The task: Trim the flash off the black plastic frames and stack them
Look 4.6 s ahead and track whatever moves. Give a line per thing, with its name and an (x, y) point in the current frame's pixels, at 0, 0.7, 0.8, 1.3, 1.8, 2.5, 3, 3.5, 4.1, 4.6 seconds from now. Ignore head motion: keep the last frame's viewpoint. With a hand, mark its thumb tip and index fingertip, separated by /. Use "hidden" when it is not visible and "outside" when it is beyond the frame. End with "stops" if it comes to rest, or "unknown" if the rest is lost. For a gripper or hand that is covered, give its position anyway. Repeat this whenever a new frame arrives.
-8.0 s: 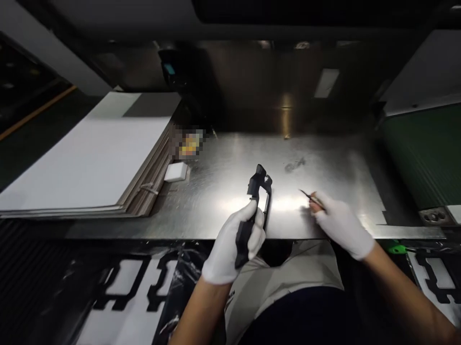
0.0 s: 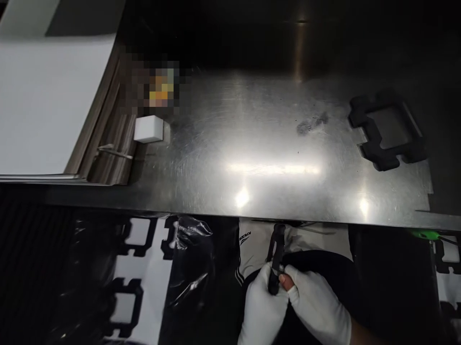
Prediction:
metal trimming knife: (282, 275) (293, 244) (289, 242) (297, 253) (287, 281) (288, 280) (288, 278) (309, 267) (282, 267) (283, 264)
black plastic frame: (276, 257) (266, 254) (263, 253) (250, 250) (262, 260) (262, 262) (262, 263) (259, 255) stops
left hand: (286, 281)/(284, 282) (262, 261)/(258, 250) (250, 255)/(242, 256) (270, 264)/(268, 259) (286, 282)/(279, 273) (284, 281)/(276, 283) (284, 277)/(275, 281) (296, 286)/(280, 262) (279, 273)/(275, 251) (277, 273)/(267, 250)
right hand: (282, 275)/(278, 283) (288, 247)/(286, 249) (283, 245)/(283, 248) (295, 263)/(289, 274) (294, 284)/(296, 294) (294, 283)/(293, 292) (293, 282)/(293, 288) (300, 271)/(306, 284) (285, 271)/(278, 270) (284, 270)/(281, 275)

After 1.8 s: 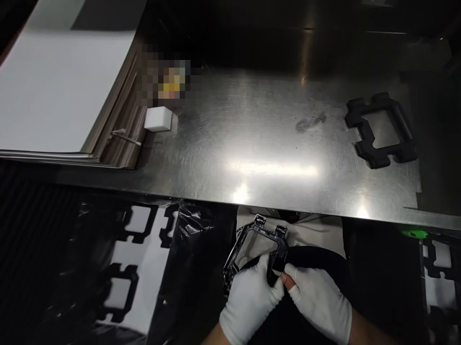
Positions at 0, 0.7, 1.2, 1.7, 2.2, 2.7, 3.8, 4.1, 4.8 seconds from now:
metal trimming knife: (279, 274) (281, 273) (281, 272) (301, 260) (275, 260) (276, 258) (312, 256) (322, 254) (279, 193)
black plastic frame: (256, 251) (256, 253) (256, 254) (253, 244) (253, 246) (253, 244) (221, 219) (203, 206) (260, 163)
left hand: (278, 272)/(272, 265) (276, 272)/(268, 274) (276, 269)/(267, 272) (287, 275)/(273, 253) (271, 265)/(269, 244) (270, 264)/(261, 243) unknown
right hand: (285, 274)/(287, 285) (286, 274)/(284, 283) (284, 273)/(284, 280) (291, 261)/(297, 275) (277, 263)/(271, 262) (277, 261)/(274, 266) (303, 261)/(302, 262) (327, 257)/(312, 240) (287, 191)/(282, 185)

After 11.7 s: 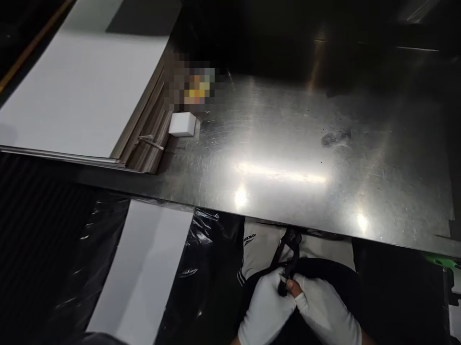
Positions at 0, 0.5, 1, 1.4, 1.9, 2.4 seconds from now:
metal trimming knife: (287, 282) (299, 279) (293, 294) (293, 294) (325, 277) (315, 188)
black plastic frame: (287, 257) (283, 259) (270, 266) (269, 266) (267, 257) (290, 184)
left hand: (296, 285)/(292, 293) (292, 290)/(292, 281) (284, 293)/(283, 296) (284, 290)/(281, 299) (278, 272)/(276, 306) (288, 171)/(295, 207)
right hand: (289, 279)/(290, 295) (302, 278)/(303, 300) (295, 296)/(295, 307) (294, 294)/(295, 306) (320, 283)/(315, 289) (322, 200)/(316, 195)

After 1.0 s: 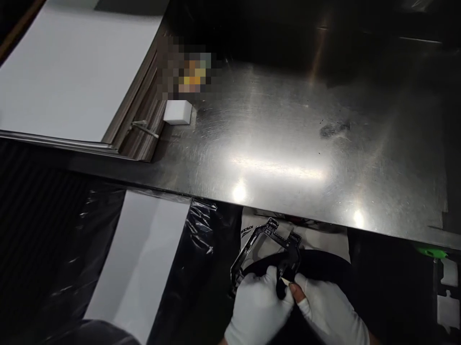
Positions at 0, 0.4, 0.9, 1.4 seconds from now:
metal trimming knife: (287, 283) (287, 283) (319, 266) (311, 178)
black plastic frame: (265, 257) (264, 256) (262, 247) (286, 171)
left hand: (279, 282)/(278, 285) (279, 279)/(276, 287) (273, 261)/(271, 294) (284, 158)/(290, 194)
right hand: (289, 284)/(290, 295) (288, 283)/(289, 295) (314, 272)/(309, 279) (318, 191)/(312, 187)

